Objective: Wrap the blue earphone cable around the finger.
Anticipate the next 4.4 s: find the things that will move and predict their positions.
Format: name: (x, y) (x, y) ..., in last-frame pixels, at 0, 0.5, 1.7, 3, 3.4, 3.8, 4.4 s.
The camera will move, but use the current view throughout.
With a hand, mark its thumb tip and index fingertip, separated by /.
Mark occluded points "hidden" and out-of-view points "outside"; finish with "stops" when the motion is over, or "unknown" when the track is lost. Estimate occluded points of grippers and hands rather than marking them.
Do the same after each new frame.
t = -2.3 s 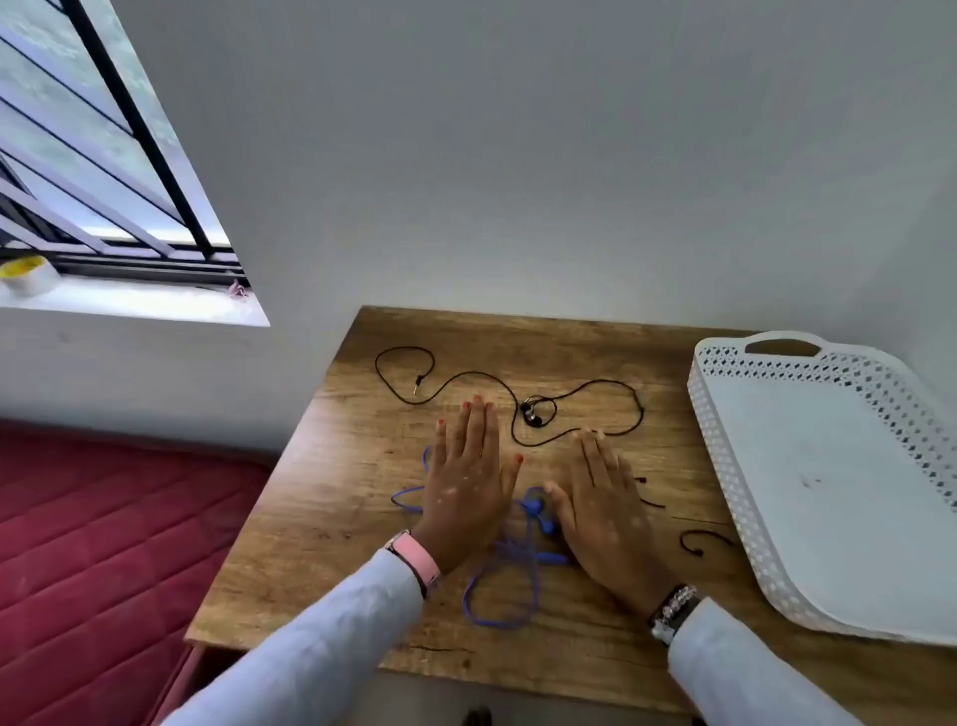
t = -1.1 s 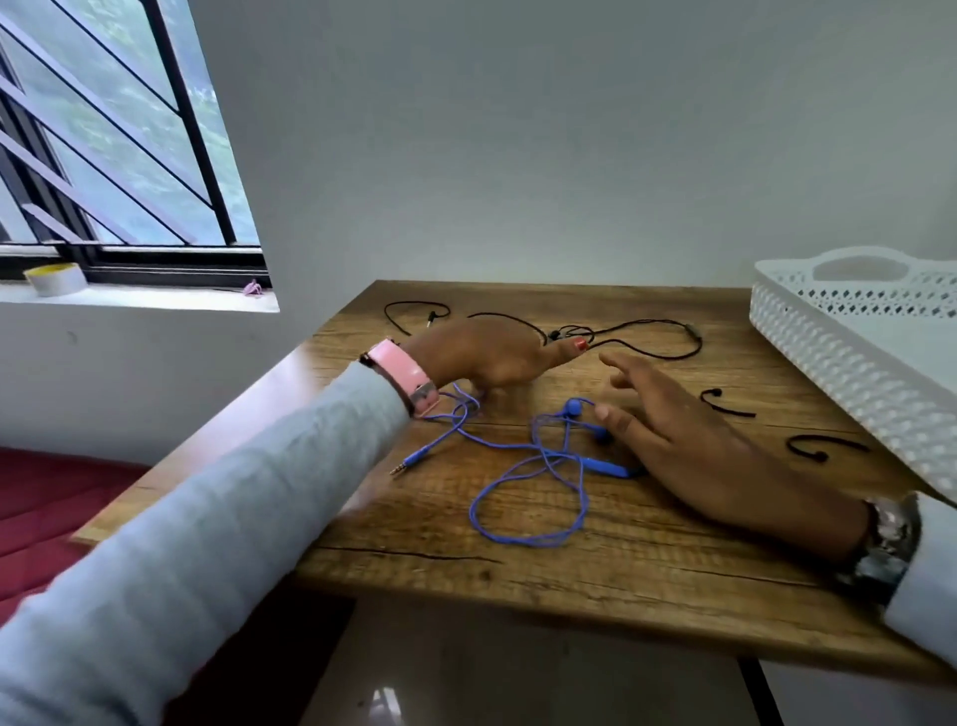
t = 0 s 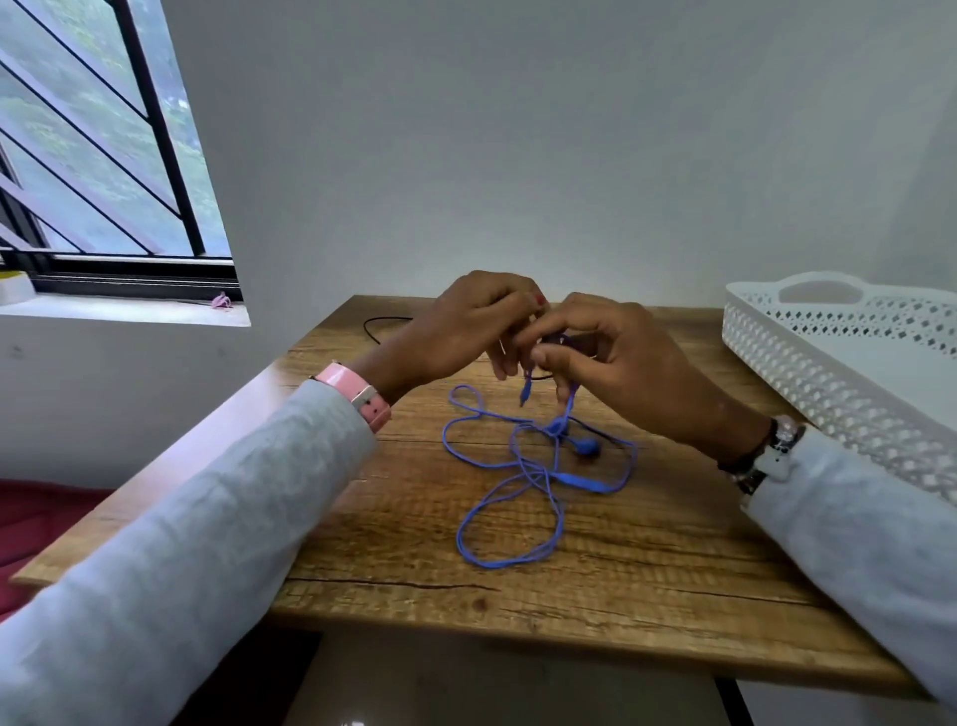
blue earphones: (531, 467) (542, 467) (562, 463) (551, 473) (548, 469) (556, 459) (606, 450)
left hand: (533, 300)/(542, 335) (537, 351)/(565, 355) (532, 312)/(540, 239) (560, 292)/(601, 313) (500, 224)/(541, 209) (501, 260)/(498, 221) (552, 295)/(570, 358)
right hand: (533, 353)/(518, 343) (544, 338)/(540, 324) (550, 346)/(540, 344) (564, 316)/(567, 308) (541, 327)/(524, 335) (538, 351)/(533, 349) (584, 283)/(572, 300)

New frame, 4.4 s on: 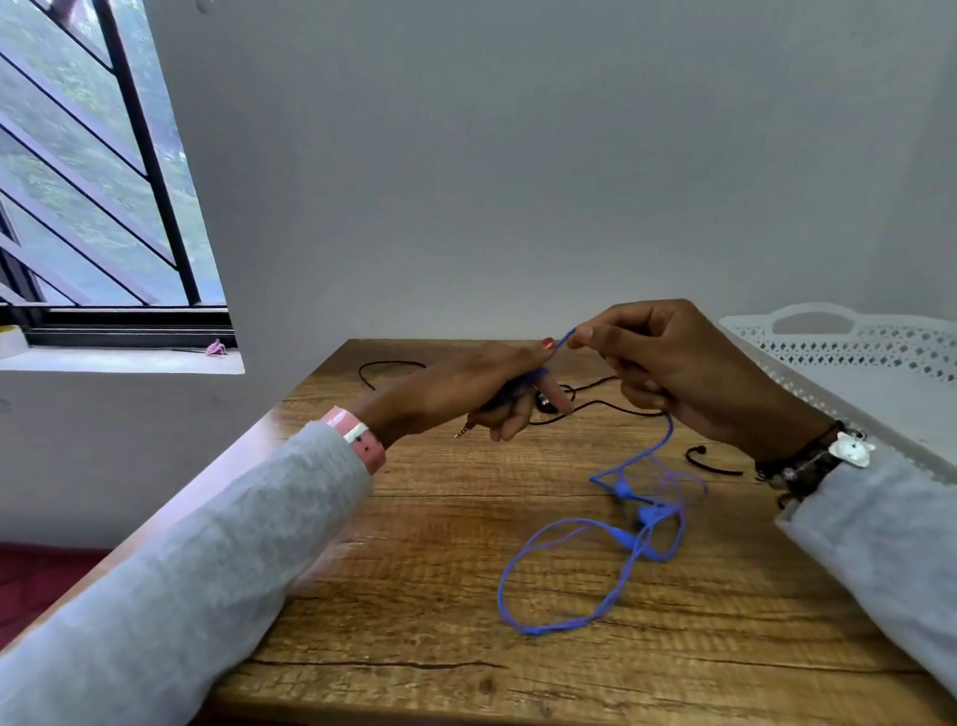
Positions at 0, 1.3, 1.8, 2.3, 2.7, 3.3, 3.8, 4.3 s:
blue earphones: (613, 501) (640, 512) (588, 464) (495, 387) (560, 381) (514, 354) (532, 381) (520, 382)
left hand: (549, 341)/(570, 403) (562, 342)/(562, 412) (491, 280)/(535, 278) (479, 305)/(498, 308) (544, 321)/(563, 413) (487, 266)/(546, 278) (540, 329)/(544, 358) (558, 344)/(552, 409)
right hand: (580, 330)/(569, 346) (560, 353)/(554, 361) (525, 415)/(511, 422) (512, 432)/(515, 440) (550, 361)/(545, 354) (541, 369)/(527, 381) (525, 409)/(510, 397) (577, 353)/(550, 356)

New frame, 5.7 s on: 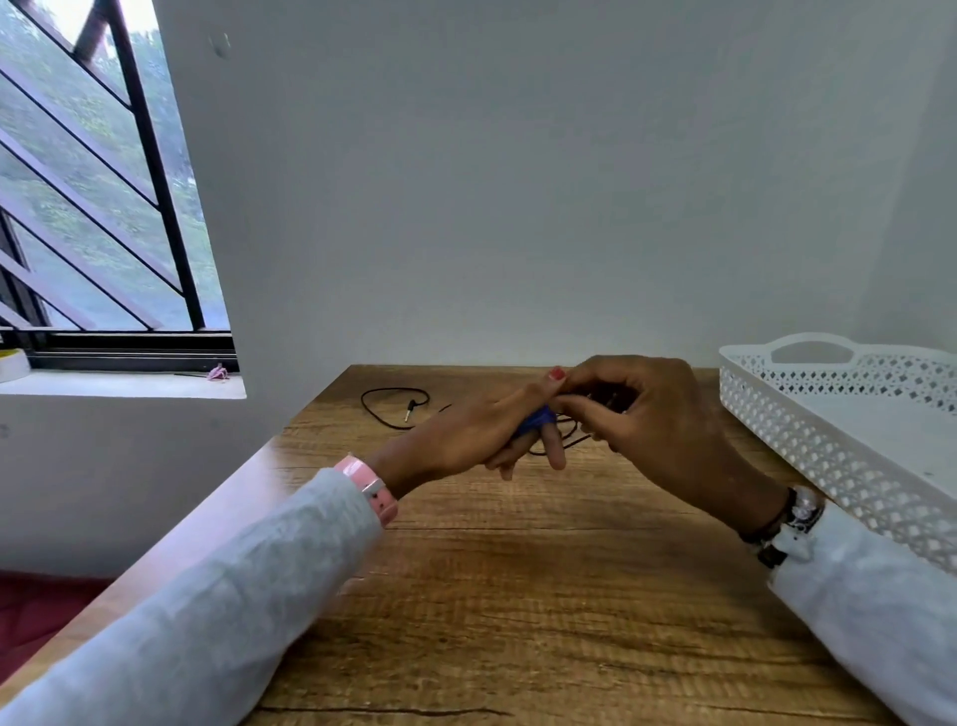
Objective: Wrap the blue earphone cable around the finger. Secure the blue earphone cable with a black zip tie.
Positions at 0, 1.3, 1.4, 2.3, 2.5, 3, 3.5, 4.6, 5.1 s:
blue earphones: (535, 419) (555, 401) (559, 405) (546, 434) (545, 434) (535, 436) (538, 447) (552, 427) (558, 414)
black zip tie: hidden hidden hidden (717, 500) (688, 489) (568, 426) (551, 444) (560, 401) (548, 357)
left hand: (556, 372)/(571, 444) (542, 362)/(563, 390) (541, 365)/(557, 394) (538, 381)/(547, 419) (539, 382)/(545, 418) (532, 381)/(535, 419) (545, 387)/(554, 428) (545, 368)/(540, 410) (547, 357)/(550, 398)
right hand: (554, 399)/(545, 387) (571, 383)/(558, 376) (571, 387)/(560, 380) (711, 478)/(699, 475) (669, 460)/(672, 458) (582, 436)/(572, 422) (568, 450)/(567, 462) (567, 404)/(563, 397) (574, 387)/(574, 376)

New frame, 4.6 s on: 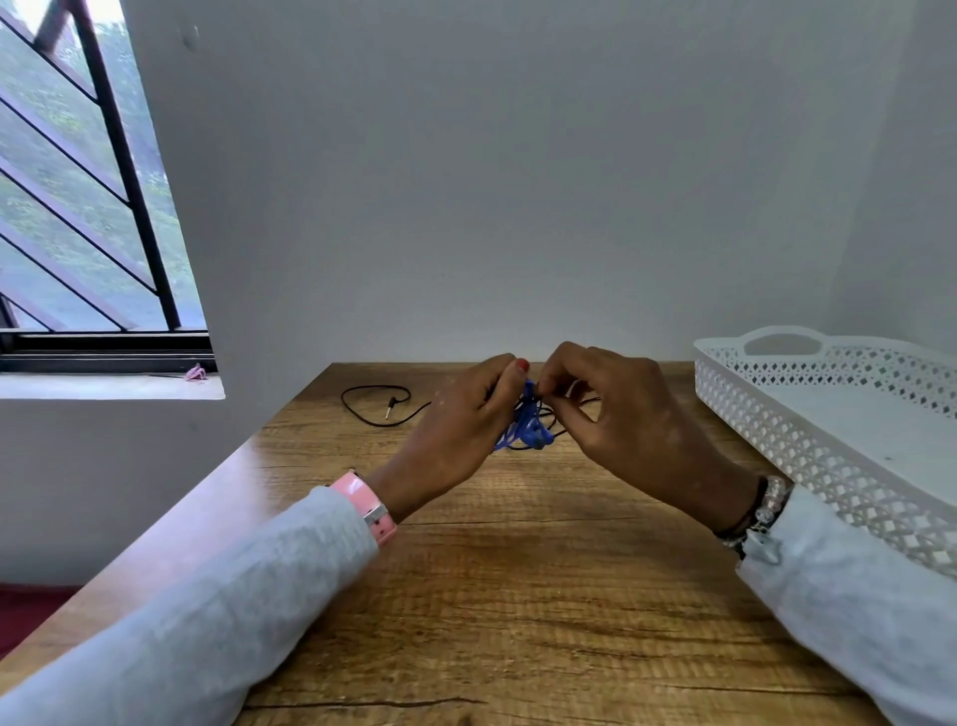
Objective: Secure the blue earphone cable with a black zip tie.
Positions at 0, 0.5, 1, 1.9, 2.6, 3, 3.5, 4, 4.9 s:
blue earphones: (528, 421) (534, 408) (510, 399) (512, 414) (514, 416) (520, 419) (517, 428) (522, 436) (526, 431)
black zip tie: (535, 395) (524, 352) (518, 393) (532, 390) (511, 362) (524, 356) (519, 359) (533, 372) (545, 377)
left hand: (520, 363)/(516, 405) (522, 352)/(526, 392) (487, 328)/(505, 389) (503, 338)/(500, 408) (500, 349)/(506, 368) (506, 355)/(532, 365) (512, 357)/(527, 366) (524, 368)/(534, 376) (536, 375)/(542, 366)
right hand: (543, 398)/(539, 391) (549, 381)/(549, 371) (534, 400)/(528, 387) (535, 392)/(534, 372) (530, 398)/(508, 361) (532, 393)/(529, 361) (536, 390)/(520, 367) (542, 381)/(535, 368) (549, 373)/(565, 348)

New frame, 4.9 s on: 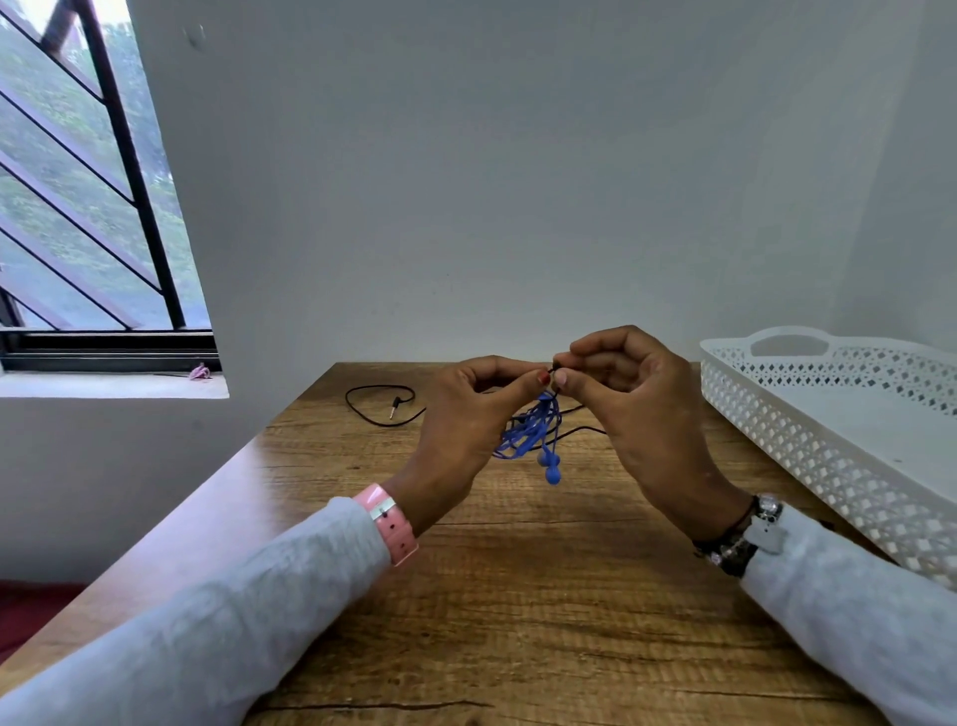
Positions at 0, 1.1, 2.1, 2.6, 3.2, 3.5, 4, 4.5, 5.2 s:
blue earphones: (531, 431) (530, 436) (533, 441) (538, 444) (541, 448) (541, 447) (539, 447) (543, 442) (544, 430)
black zip tie: (550, 377) (547, 384) (549, 398) (545, 404) (550, 403) (549, 404) (545, 404) (556, 385) (552, 373)
left hand: (542, 375)/(547, 366) (542, 375)/(545, 370) (545, 388)/(548, 383) (534, 387)/(546, 390) (541, 383)/(544, 368) (538, 383)/(534, 373) (534, 379)/(529, 378) (538, 379)/(552, 373) (538, 372)/(559, 378)
right hand: (554, 373)/(571, 348) (551, 378)/(567, 355) (554, 389)/(565, 375) (553, 394)/(565, 381) (556, 393)/(568, 378) (559, 397)/(566, 382) (554, 400)/(555, 386) (561, 379)/(555, 373) (561, 372)/(580, 338)

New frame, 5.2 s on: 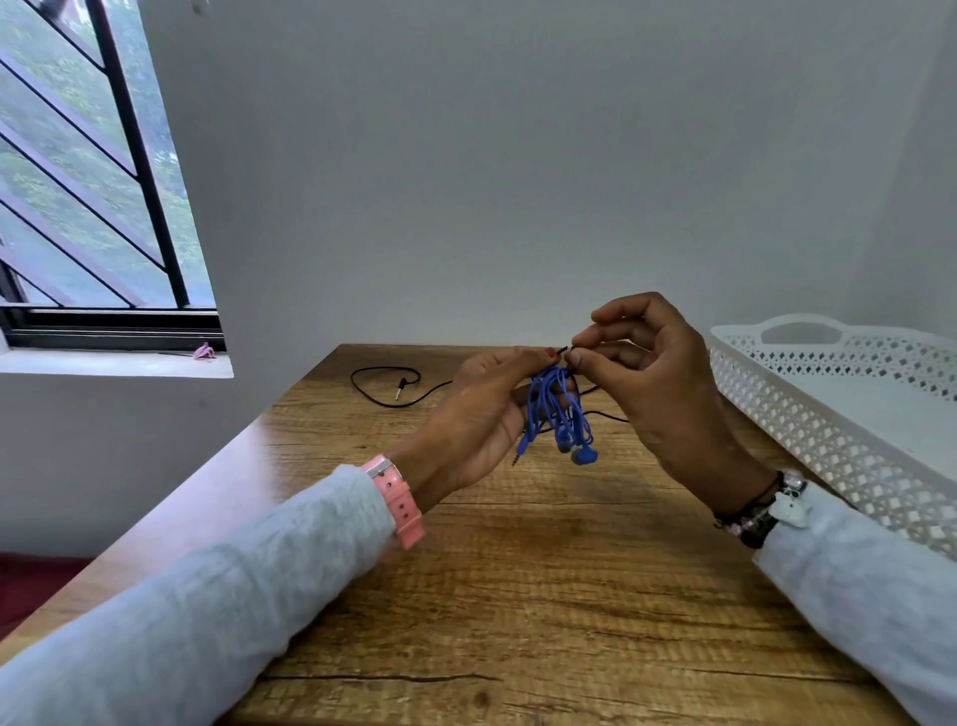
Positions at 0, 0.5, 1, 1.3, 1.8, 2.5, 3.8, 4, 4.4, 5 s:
black zip tie: (564, 355) (562, 358) (560, 360) (554, 368) (555, 369) (554, 373) (557, 370) stops
left hand: (550, 354)/(571, 359) (552, 359)/(572, 364) (550, 361)/(570, 366) (550, 367)/(566, 375) (551, 372)/(571, 376) (552, 378)/(570, 382) (553, 373)/(572, 376) stops
right hand: (573, 354)/(594, 319) (567, 357)/(590, 328) (565, 359)/(586, 331) (559, 367)/(573, 340) (559, 367)/(573, 338) (556, 373)/(564, 350) (560, 365)/(577, 338) stops

